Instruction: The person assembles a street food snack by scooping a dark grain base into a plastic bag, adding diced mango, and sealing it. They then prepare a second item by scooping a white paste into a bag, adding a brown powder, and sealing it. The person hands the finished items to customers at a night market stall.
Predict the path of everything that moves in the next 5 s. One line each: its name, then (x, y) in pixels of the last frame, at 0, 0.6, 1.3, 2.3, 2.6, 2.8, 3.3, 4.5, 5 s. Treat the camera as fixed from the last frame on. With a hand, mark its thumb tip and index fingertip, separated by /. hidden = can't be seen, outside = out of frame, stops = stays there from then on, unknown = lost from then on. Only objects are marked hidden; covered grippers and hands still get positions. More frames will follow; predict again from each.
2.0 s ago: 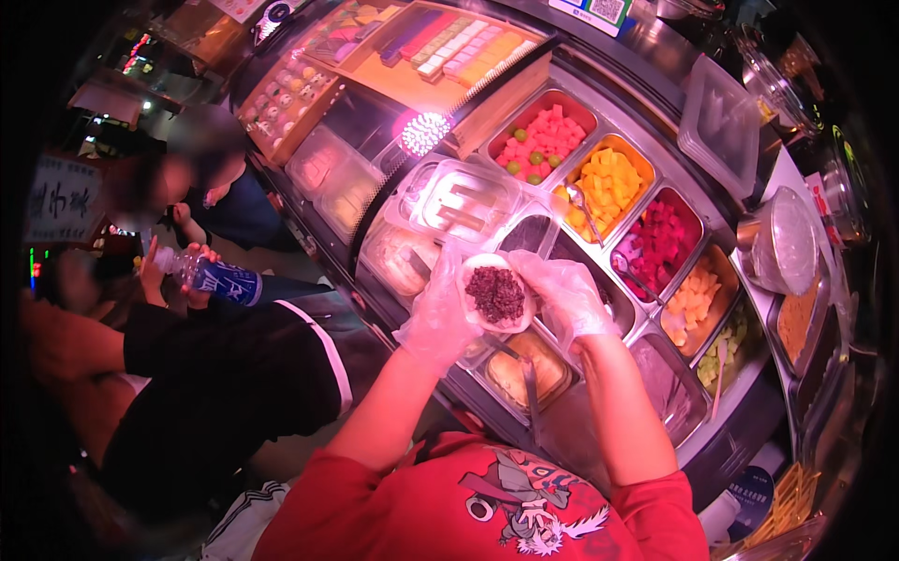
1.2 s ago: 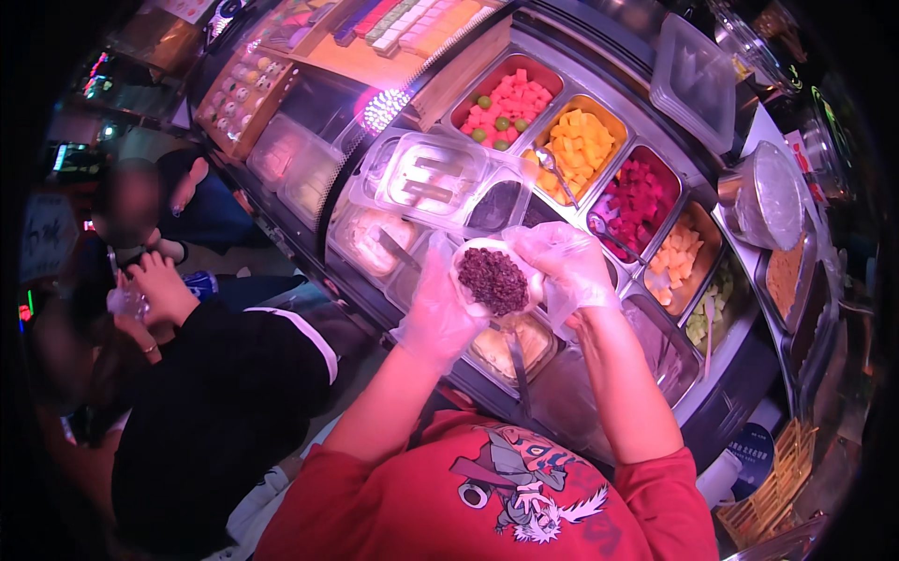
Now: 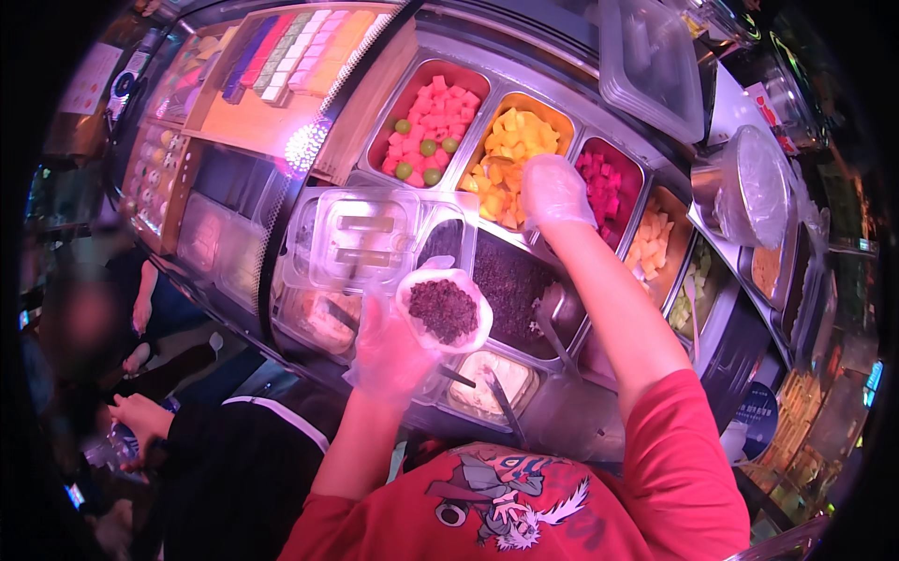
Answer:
white mochi wrapper with filling: (444, 309) (451, 287) (441, 243) (493, 168) (419, 162) (404, 180) (426, 199) (522, 137) (453, 145)
metal serving spoon: (503, 163) (498, 171) (504, 200) (516, 154) (517, 168) (500, 178) (509, 209) (546, 131) (534, 166)
left hand: (363, 286)/(440, 263) (366, 262)/(445, 246) (377, 215)/(439, 200) (453, 145)/(494, 146) (370, 133)/(416, 121) (352, 155)/(402, 137) (374, 170)/(421, 155) (497, 120)/(504, 107) (420, 124)/(440, 102)
right hand: (537, 188)/(536, 184) (515, 197)/(518, 199) (519, 206)/(514, 215) (549, 234)/(545, 179) (548, 184)/(546, 187) (528, 199)/(528, 201) (533, 219)/(537, 220) (559, 218)/(568, 168) (551, 198)/(551, 195)

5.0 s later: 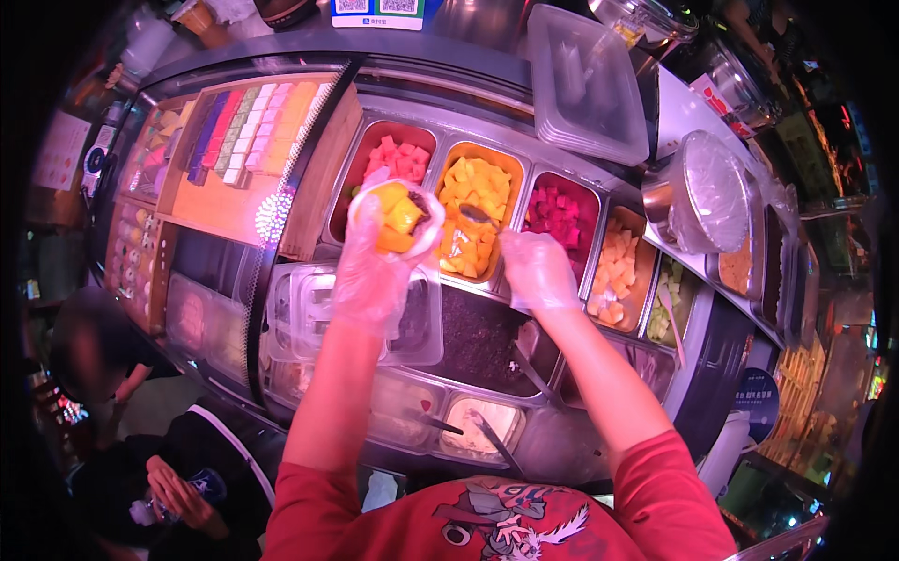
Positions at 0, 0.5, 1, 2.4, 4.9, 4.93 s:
white mochi wrapper with filling: (399, 219) (371, 252) (404, 256) (438, 272) (537, 462) (536, 463)
metal serving spoon: (483, 219) (458, 263) (480, 227) (493, 222) (474, 254) (474, 254)
left hand: (365, 206)/(381, 177) (338, 251)/(353, 219) (372, 243)/(392, 220) (380, 246)/(426, 224) (524, 513)/(540, 431) (522, 514)/(539, 432)
right hand: (505, 245)/(506, 242) (466, 266)/(466, 270) (509, 247)/(493, 250) (491, 229)/(502, 222) (516, 527)/(500, 500) (516, 529)/(499, 503)

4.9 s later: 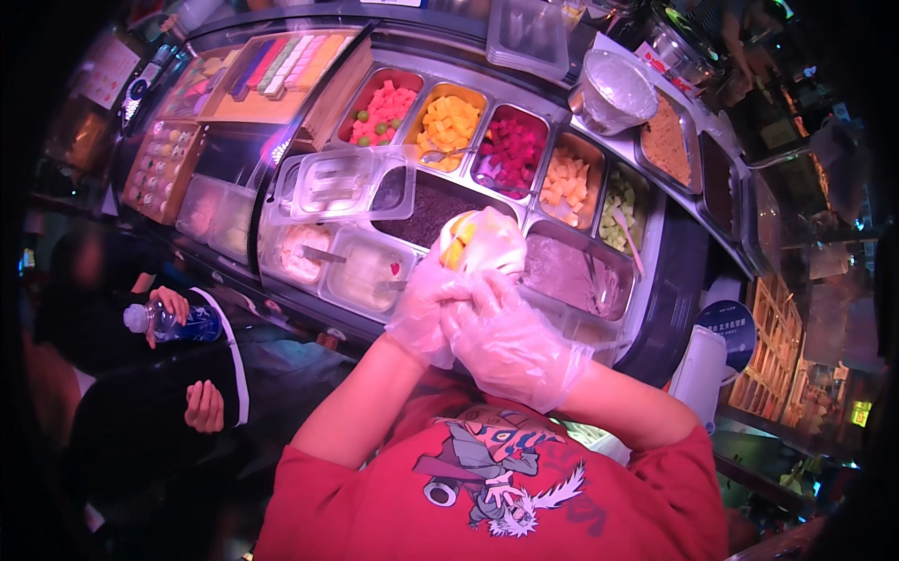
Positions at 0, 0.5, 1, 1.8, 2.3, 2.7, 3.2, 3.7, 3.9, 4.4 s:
white mochi wrapper with filling: (480, 245) (462, 255) (458, 268) (476, 233) (480, 267) (474, 284) (455, 237) (459, 239) (451, 251) (433, 266)
left hand: (467, 286)/(483, 225) (464, 288)/(461, 209) (449, 295)/(452, 220) (459, 248)/(493, 215) (473, 291)/(495, 247) (471, 297)/(487, 301) (450, 250)/(485, 227) (459, 248)/(454, 214) (451, 261)/(443, 228) (438, 280)/(423, 246)
right hand: (468, 353)/(450, 307) (506, 290)/(489, 265) (453, 228)/(453, 225) (509, 295)/(480, 266) (498, 254)/(491, 229) (459, 257)/(464, 244) (480, 282)/(457, 261) (472, 271)/(492, 270) (471, 277)/(485, 271) (482, 282)/(478, 275)

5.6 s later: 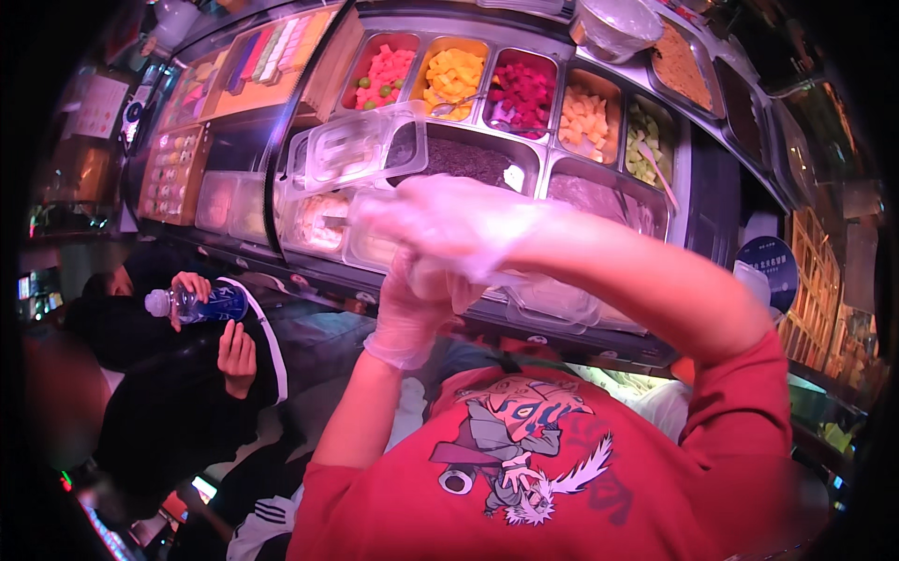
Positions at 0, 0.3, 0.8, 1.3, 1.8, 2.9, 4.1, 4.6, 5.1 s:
white mochi wrapper with filling: (438, 273) (465, 250) (490, 224) (467, 252) (451, 255) (412, 154) (390, 169) (381, 157) (393, 113)
metal serving spoon: (454, 107) (454, 107) (454, 107) (454, 107) (454, 107) (454, 107) (457, 107) (451, 112) (424, 101)
left hand: (472, 303)/(447, 246) (476, 286)/(459, 237) (560, 196)/(518, 93) (429, 261)/(460, 197) (481, 241)/(472, 220) (308, 126)/(406, 127) (354, 163)/(390, 149) (344, 146)/(382, 131) (350, 106)/(391, 87)
right hand: (399, 259)/(383, 223) (387, 310)/(367, 285) (509, 161)/(473, 164) (509, 231)/(490, 191) (454, 243)/(450, 244) (462, 77)/(441, 88) (471, 108)/(473, 109) (454, 109)/(461, 111) (450, 116)/(440, 81)

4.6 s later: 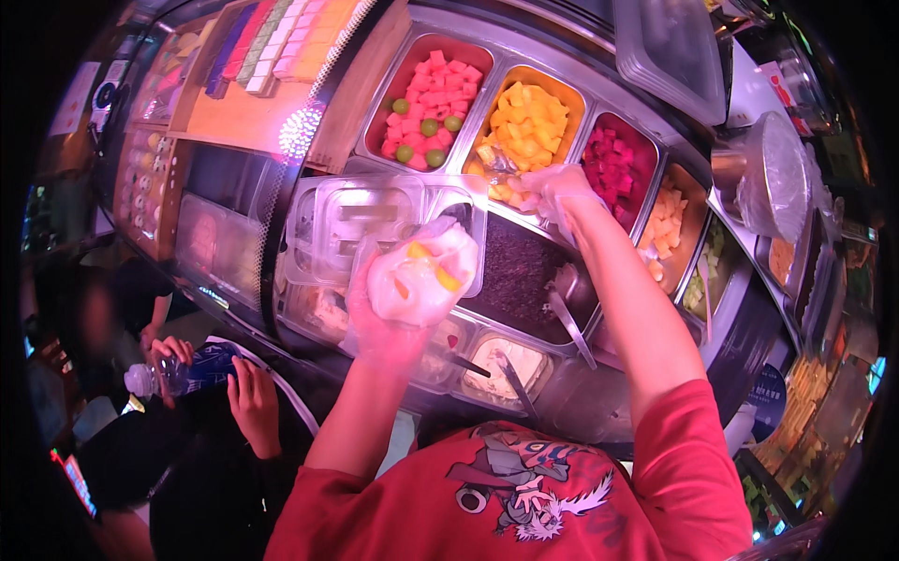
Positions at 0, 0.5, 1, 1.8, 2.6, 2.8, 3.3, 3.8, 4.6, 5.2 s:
white mochi wrapper with filling: (420, 276) (448, 225) (468, 279) (579, 445) (647, 496) (627, 460) (659, 463) (624, 472) (820, 287) (820, 326)
metal serving spoon: (506, 170) (493, 207) (506, 177) (498, 189) (498, 189) (498, 189) (498, 189) (498, 189) (498, 189) hidden
left hand: (369, 253)/(423, 228) (383, 202)/(447, 166) (391, 235)/(481, 207) (529, 397)/(596, 376) (560, 548)/(613, 463) (604, 434)/(649, 433) (590, 500)/(629, 408) (622, 427)/(636, 398) (674, 452)/(687, 411) (593, 525)/(611, 455)
right hand: (516, 181)/(522, 181) (534, 272)/(540, 226) (527, 203)/(524, 203) (658, 393)/(657, 385) (700, 496)/(711, 464) (676, 447)/(675, 416) (691, 467)/(682, 449) (595, 493)/(618, 468) (839, 294)/(834, 274) (856, 422)/(855, 351)

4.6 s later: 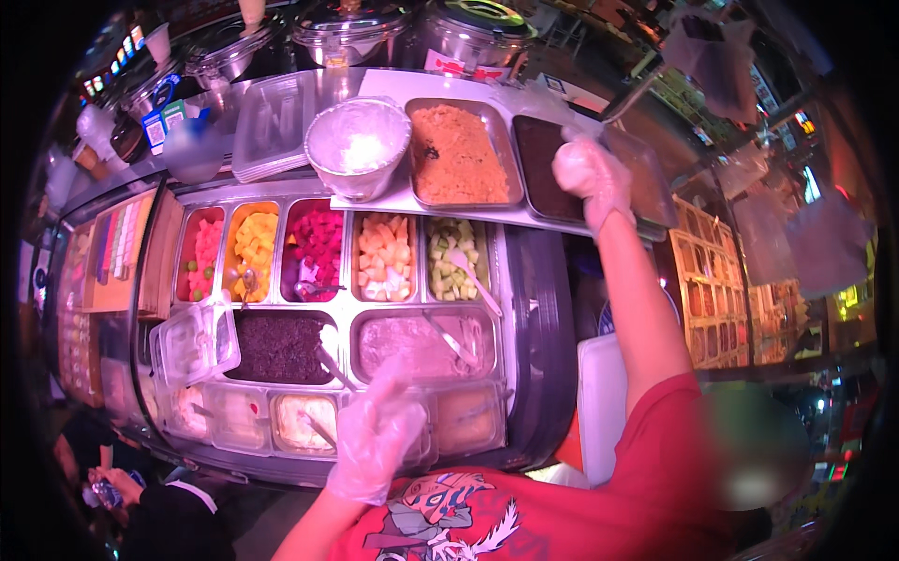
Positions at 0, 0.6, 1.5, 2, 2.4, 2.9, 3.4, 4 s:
white mochi wrapper with filling: (576, 168) (556, 188) (476, 268) (476, 268) (476, 268) hidden hidden hidden
left hand: (403, 411)/(395, 366) (327, 501)/(334, 433) (172, 538)/(171, 495) (149, 544)/(141, 498) unknown
right hand: (588, 147)/(573, 141) (686, 188)/(603, 152) (138, 444)/(126, 447) (86, 440)/(82, 438) unknown

